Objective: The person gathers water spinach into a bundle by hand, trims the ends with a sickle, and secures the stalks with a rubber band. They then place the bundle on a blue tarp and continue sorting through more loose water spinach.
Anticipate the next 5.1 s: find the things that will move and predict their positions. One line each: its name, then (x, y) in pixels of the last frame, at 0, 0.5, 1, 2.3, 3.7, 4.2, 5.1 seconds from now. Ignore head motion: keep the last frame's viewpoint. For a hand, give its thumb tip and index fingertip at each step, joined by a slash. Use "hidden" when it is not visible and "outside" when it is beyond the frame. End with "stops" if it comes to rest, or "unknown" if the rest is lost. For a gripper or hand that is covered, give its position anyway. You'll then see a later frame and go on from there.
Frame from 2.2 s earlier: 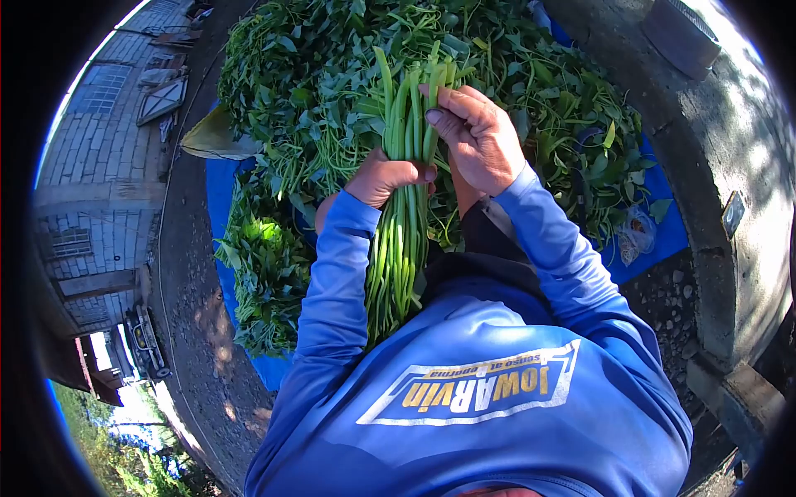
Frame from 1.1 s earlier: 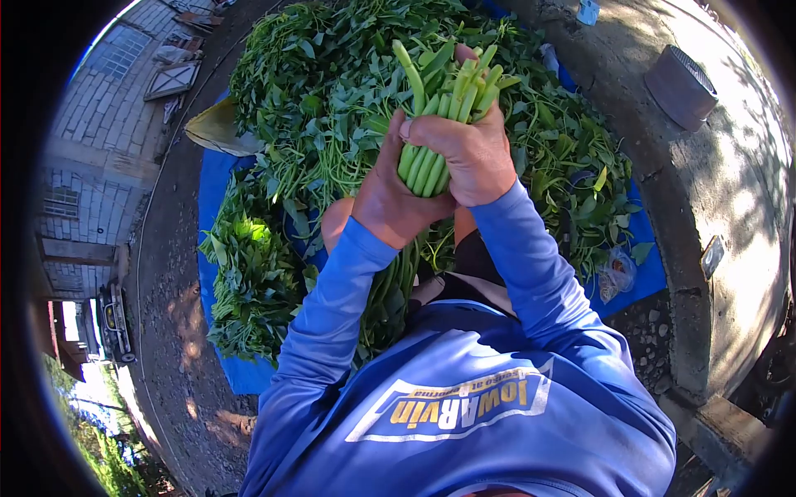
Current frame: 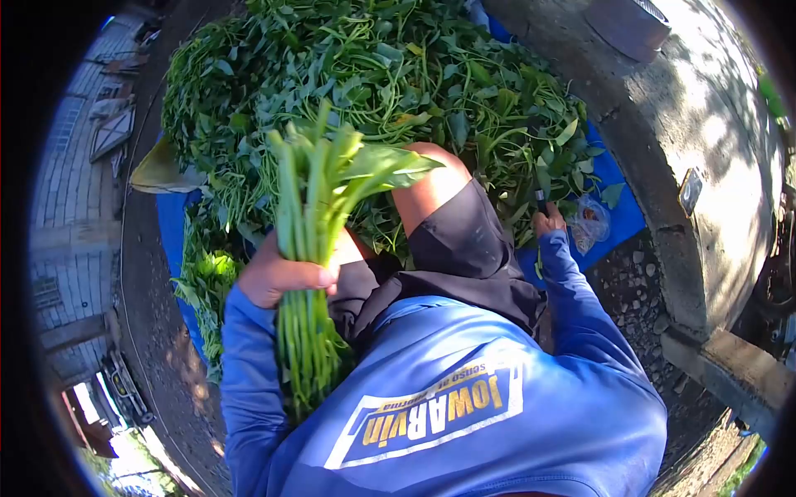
bundle of water spinach: (305, 267) (417, 189) (416, 186) (429, 245) (388, 272) (413, 278) (398, 269)
sickle with red handle: (542, 199) (589, 119) (515, 152) (529, 202) stops
left hand: (328, 273)/(331, 230) (455, 175)/(456, 174) (452, 181)/(465, 156) (448, 264)/(462, 235) (409, 233)/(408, 209) (453, 258)/(451, 237) (376, 187)/(417, 199)
right hand: (537, 209)/(545, 200) (592, 185)/(591, 154) (550, 190)/(549, 157) (532, 144)/(518, 146) (597, 221)/(600, 221) (466, 255)/(460, 223) (391, 244)/(395, 201)

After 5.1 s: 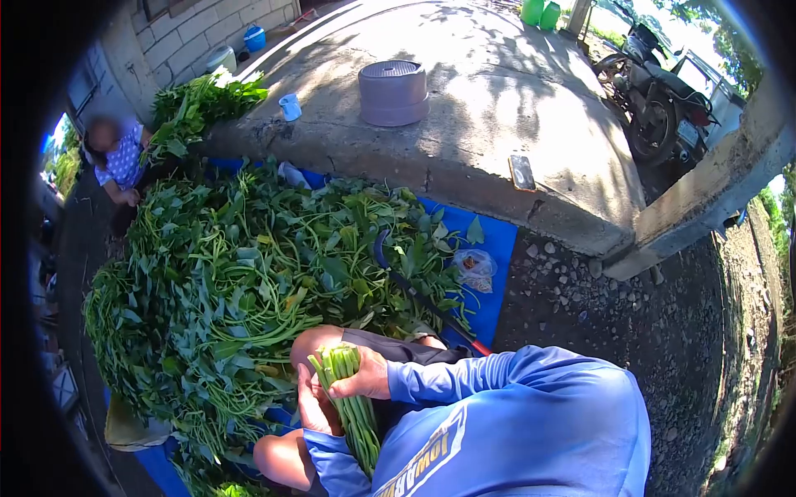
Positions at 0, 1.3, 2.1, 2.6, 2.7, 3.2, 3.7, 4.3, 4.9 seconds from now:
bundle of water spinach: (352, 408) (372, 395) (370, 386) (373, 388) (373, 387) (374, 390) (375, 395) (364, 399) (357, 425)
left hand: (300, 365)/(330, 355) (326, 355)/(343, 381) (329, 353)/(342, 375) (331, 354)/(348, 369) (331, 353)/(347, 370) (333, 350)/(351, 364) (333, 353)/(345, 375) (387, 386)/(338, 351) (279, 383)/(288, 367)
right hand: (334, 394)/(317, 366) (432, 323)/(433, 323) (468, 271)/(471, 261) (486, 269)/(494, 263) (485, 266)/(493, 260) (490, 249)/(491, 244) (410, 350)/(401, 350) (346, 379)/(337, 374) (343, 386)/(332, 375)

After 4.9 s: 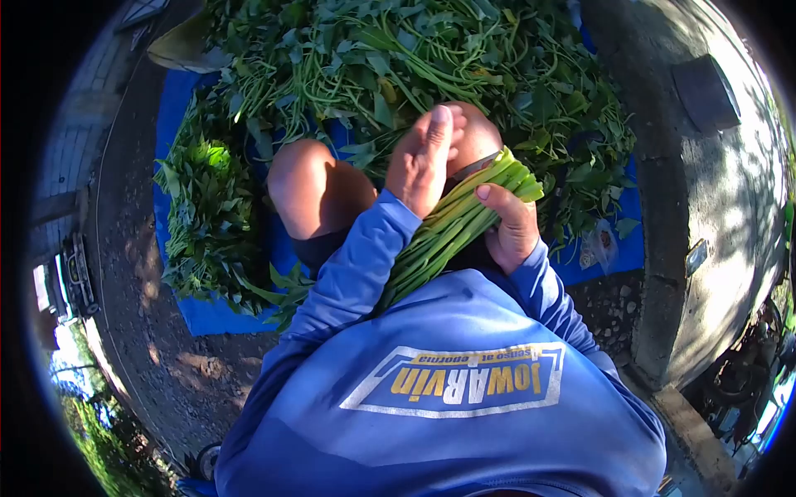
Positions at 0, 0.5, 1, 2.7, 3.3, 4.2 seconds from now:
bundle of water spinach: (442, 234) (418, 249) (399, 239) (385, 245) (393, 266) (351, 296)
orange rubber band: hidden hidden hidden (397, 241) (421, 245) (366, 217)
left hand: (438, 111)/(453, 111) (448, 162)/(442, 150) (402, 164)/(397, 159) (374, 205)/(381, 200) (398, 242)/(407, 200) (383, 283)/(379, 236)
right hand: (488, 192)/(483, 169) (413, 193)/(399, 185) (368, 207)/(365, 194) (421, 252)/(413, 231) (459, 186)/(423, 212) (358, 169)/(340, 130)

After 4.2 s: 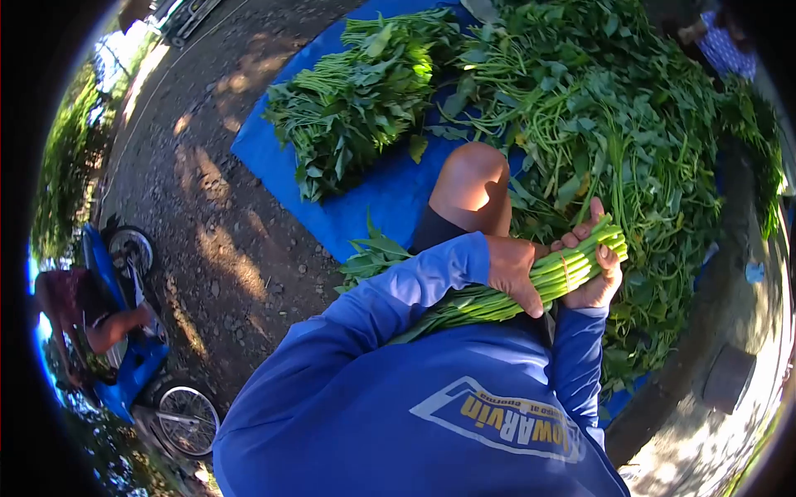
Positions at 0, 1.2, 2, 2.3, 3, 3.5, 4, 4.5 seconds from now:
bundle of water spinach: (491, 298) (476, 191) (279, 191) (445, 220) (435, 172) (508, 196) (496, 194) (268, 227)
orange rubber band: (566, 270) (378, 179) (153, 215) (347, 226) (258, 206) (336, 259) (374, 217) (116, 257)
left hand: (542, 319)/(546, 283) (387, 261)/(375, 196) (183, 248)/(180, 203) (363, 297)/(382, 225) (299, 286)/(295, 210) (302, 304)/(368, 243) (414, 310)/(352, 206) (161, 268)/(162, 248)
right hand: (607, 248)/(594, 202) (414, 124)/(403, 53) (486, 149)/(481, 132) (340, 207)/(349, 123) (242, 250)/(258, 100) (296, 286)/(301, 117) (316, 230)/(351, 92) (437, 198)/(427, 161)

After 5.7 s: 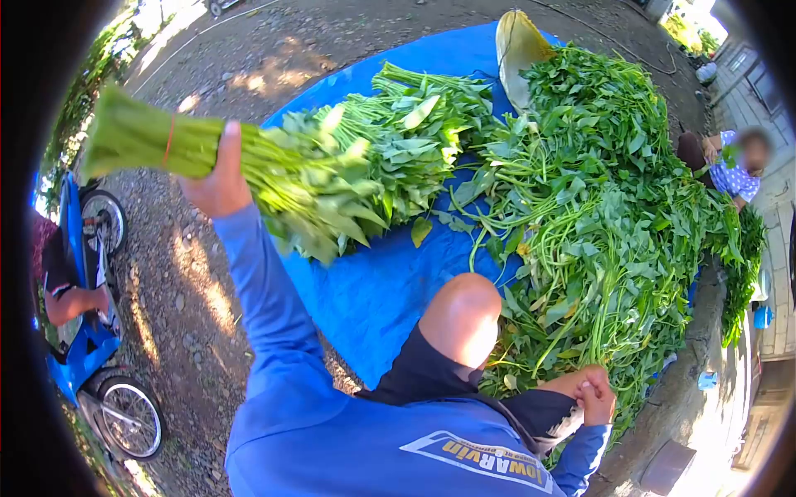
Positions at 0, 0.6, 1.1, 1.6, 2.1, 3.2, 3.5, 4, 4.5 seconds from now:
bundle of water spinach: (243, 162) (423, 92) stops
water spinach stalk: hidden hidden hidden hidden (609, 306) (653, 321) (620, 315) (618, 330) (638, 326)
left hand: (236, 124)/(208, 116) (436, 142)/(427, 124) (448, 259)/(444, 258) (526, 241)/(524, 216) (621, 276)/(615, 265) (650, 320)/(637, 318) (649, 304)/(639, 302) (637, 298)/(631, 307) (655, 320)/(645, 324)
right hand: (586, 383)/(588, 376) (591, 390)/(595, 382) (653, 383)/(661, 364) (652, 360)/(657, 345) (601, 331)/(608, 327) (637, 351)/(632, 343) (628, 374)/(630, 367) (600, 381)/(607, 372) (600, 385)/(594, 385)

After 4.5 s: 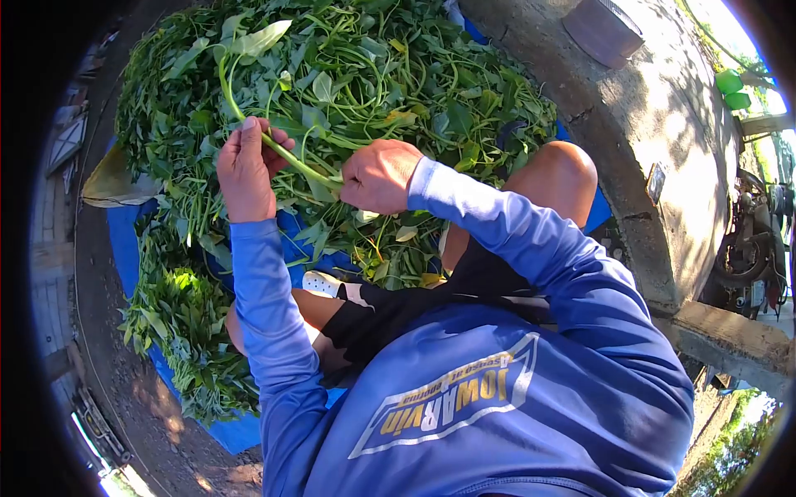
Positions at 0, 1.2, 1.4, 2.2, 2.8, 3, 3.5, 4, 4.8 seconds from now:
water spinach stalk: (267, 139) (199, 200) (202, 192) (260, 145) (224, 194) (222, 205) (221, 223) (214, 226) (196, 235)
water spinach stalk: hidden (311, 87) (311, 88) (267, 149) (220, 204) (214, 211) (219, 220) (206, 236) (185, 243)
water spinach stalk: (335, 189) (335, 189) (335, 189) (335, 189) (335, 189) (335, 189) (335, 189) (335, 189) (299, 171)
left hand: (250, 121)/(266, 125) (168, 188)/(185, 184) (182, 179)/(201, 176) (263, 155)/(289, 157) (180, 182)/(200, 181) (170, 190)/(187, 190) (159, 204)/(174, 201) (153, 206)/(173, 204) (158, 210)/(182, 215)
right hand: (353, 190)/(362, 189) (331, 94)/(329, 99) (347, 104)/(338, 105) (311, 213)/(304, 200) (344, 212)/(336, 197) (383, 174)/(379, 123) (329, 258)/(324, 249) (331, 182)/(333, 174) (299, 155)/(302, 152)

